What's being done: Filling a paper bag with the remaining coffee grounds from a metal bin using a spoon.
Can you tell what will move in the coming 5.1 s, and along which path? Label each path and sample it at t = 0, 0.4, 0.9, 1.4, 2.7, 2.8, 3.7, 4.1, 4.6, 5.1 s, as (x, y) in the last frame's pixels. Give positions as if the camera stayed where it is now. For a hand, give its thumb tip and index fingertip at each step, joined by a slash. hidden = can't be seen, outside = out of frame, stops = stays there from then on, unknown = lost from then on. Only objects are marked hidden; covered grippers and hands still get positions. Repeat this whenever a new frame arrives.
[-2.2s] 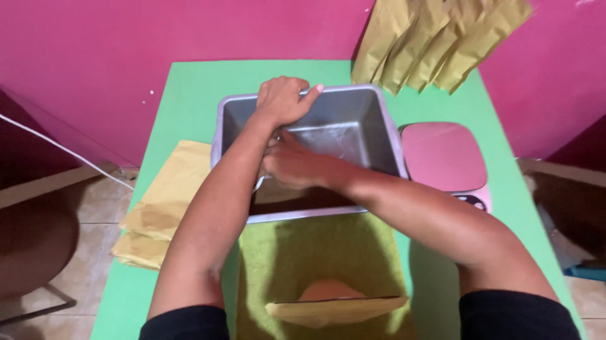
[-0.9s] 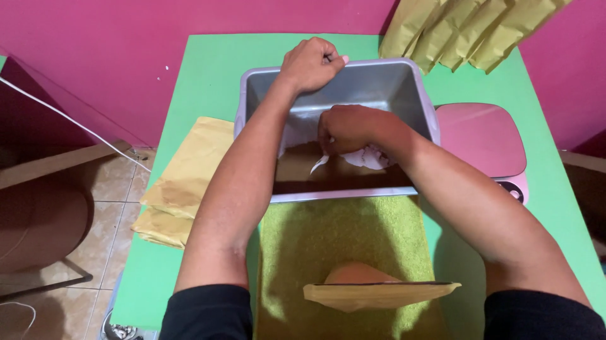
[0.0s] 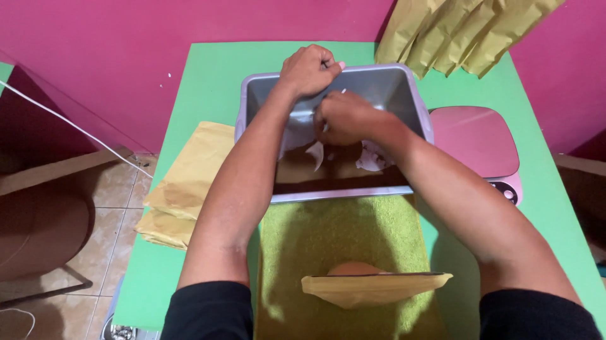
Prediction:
white plastic spoon: (317, 149) (325, 136) (333, 128) (325, 131) (332, 136) (332, 131) (335, 131) (333, 131) (330, 141) (332, 141)
left hand: (343, 65)/(330, 79) (343, 64)/(330, 79) (339, 59)/(331, 76) (339, 52)/(327, 71) (334, 48)/(321, 68) stops
right hand: (326, 132)/(321, 138) (331, 118)/(330, 121) (335, 114)/(335, 116) (326, 117)/(330, 119) (328, 120)/(332, 118) (327, 121)/(331, 117) (334, 110)/(336, 113) (337, 111)/(336, 116) (336, 124)/(340, 125) (335, 122)/(335, 121)

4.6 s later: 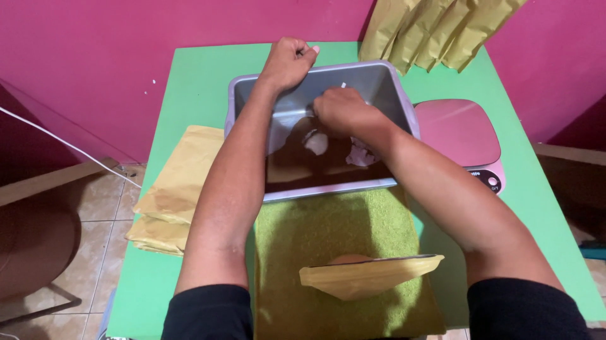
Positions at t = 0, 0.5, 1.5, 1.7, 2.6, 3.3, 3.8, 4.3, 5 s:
white plastic spoon: (318, 140) (321, 139) (322, 130) (331, 141) (325, 132) (319, 138) (324, 130) (332, 138) (322, 144)
right hand: (324, 123)/(327, 124) (322, 120)/(322, 120) (323, 114)/(323, 115) (329, 112)/(324, 117) (323, 109)/(325, 113) (326, 116)/(325, 120) (325, 110)/(328, 113) (331, 113)/(331, 114) (323, 133)/(320, 121)

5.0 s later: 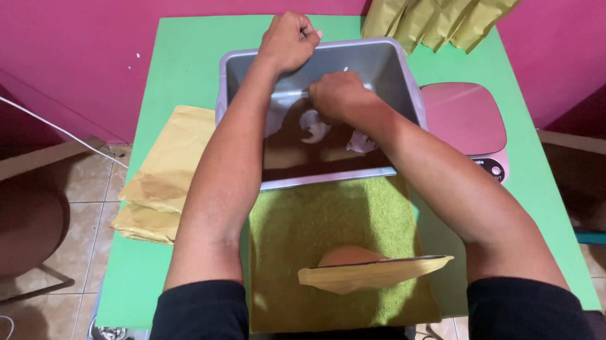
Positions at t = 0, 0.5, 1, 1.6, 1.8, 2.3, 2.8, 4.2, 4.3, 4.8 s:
white plastic spoon: (319, 127) (310, 106) (334, 112) (327, 111) (311, 106) (308, 114) (314, 106) (317, 96) (308, 109) (312, 94)
right hand: (320, 115)/(318, 102) (313, 91)/(316, 89) (335, 88)/(336, 86) (325, 90)/(326, 89) (312, 95)/(314, 92) (316, 106)/(315, 102) (324, 104)/(321, 101) (318, 85)/(324, 80) (315, 106)/(313, 101) (323, 80)/(325, 83)

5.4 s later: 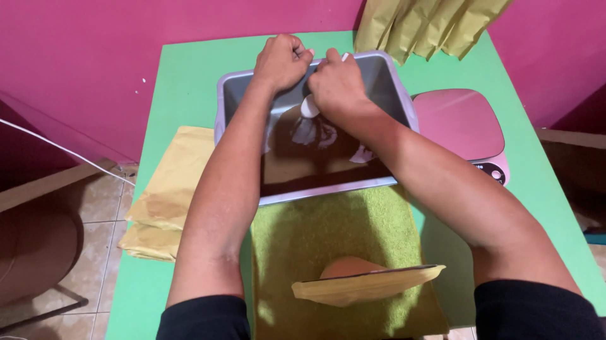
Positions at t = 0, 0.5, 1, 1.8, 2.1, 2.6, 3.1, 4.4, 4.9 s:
white plastic spoon: (312, 104) (332, 131) (314, 112) (312, 102) (309, 105) (303, 112) (311, 131) (314, 111) (310, 124)
right hand: (319, 90)/(320, 91) (312, 115)/(326, 103) (321, 96)/(322, 96) (320, 86)/(321, 90) (321, 92)/(319, 94) (317, 101)/(316, 105) (323, 126)/(313, 121) (321, 101)/(325, 98) (319, 116)/(316, 118)

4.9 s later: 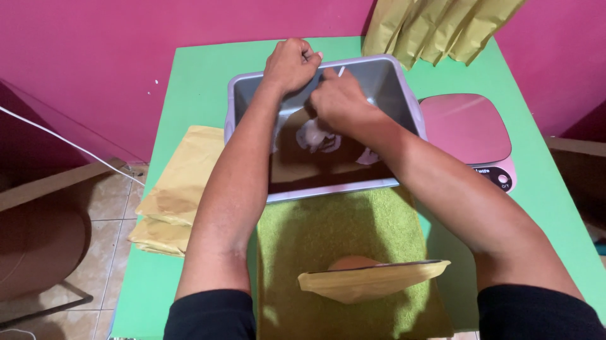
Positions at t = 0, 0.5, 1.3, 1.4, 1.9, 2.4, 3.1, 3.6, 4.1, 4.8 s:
white plastic spoon: (316, 127) (312, 131) (330, 111) (320, 123) (322, 110) (320, 107) (341, 128) (328, 128) (320, 118) (326, 115)
right hand: (326, 119)/(323, 121) (322, 125)/(320, 122) (333, 99)/(339, 92) (327, 120)/(327, 114) (330, 100)/(336, 92) (332, 90)/(333, 93) (339, 105)/(341, 98) (331, 122)/(334, 104) (323, 103)/(327, 102) (333, 108)/(337, 89)

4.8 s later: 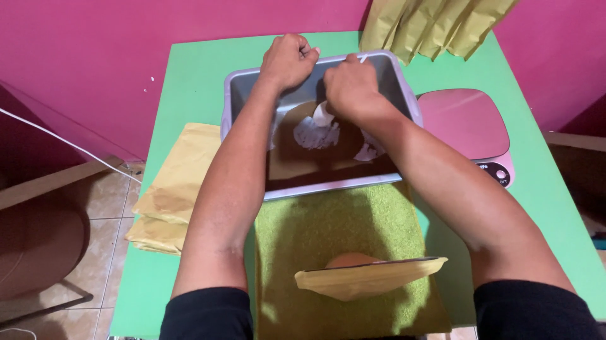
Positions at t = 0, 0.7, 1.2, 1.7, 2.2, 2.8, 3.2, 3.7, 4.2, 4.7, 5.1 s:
white plastic spoon: (324, 111) (322, 103) (310, 109) (305, 107) (304, 107) (310, 99) (314, 100) (318, 95) (313, 97) (311, 100) (308, 102)
right hand: (331, 103)/(335, 84) (337, 83)/(334, 86) (326, 100)/(325, 99) (319, 100)/(319, 101) (318, 101)/(320, 103) (321, 95)/(327, 91) (329, 90)/(332, 92) (333, 89)/(332, 91) (323, 91)/(327, 88) (324, 91)/(326, 94) (321, 94)/(318, 94)

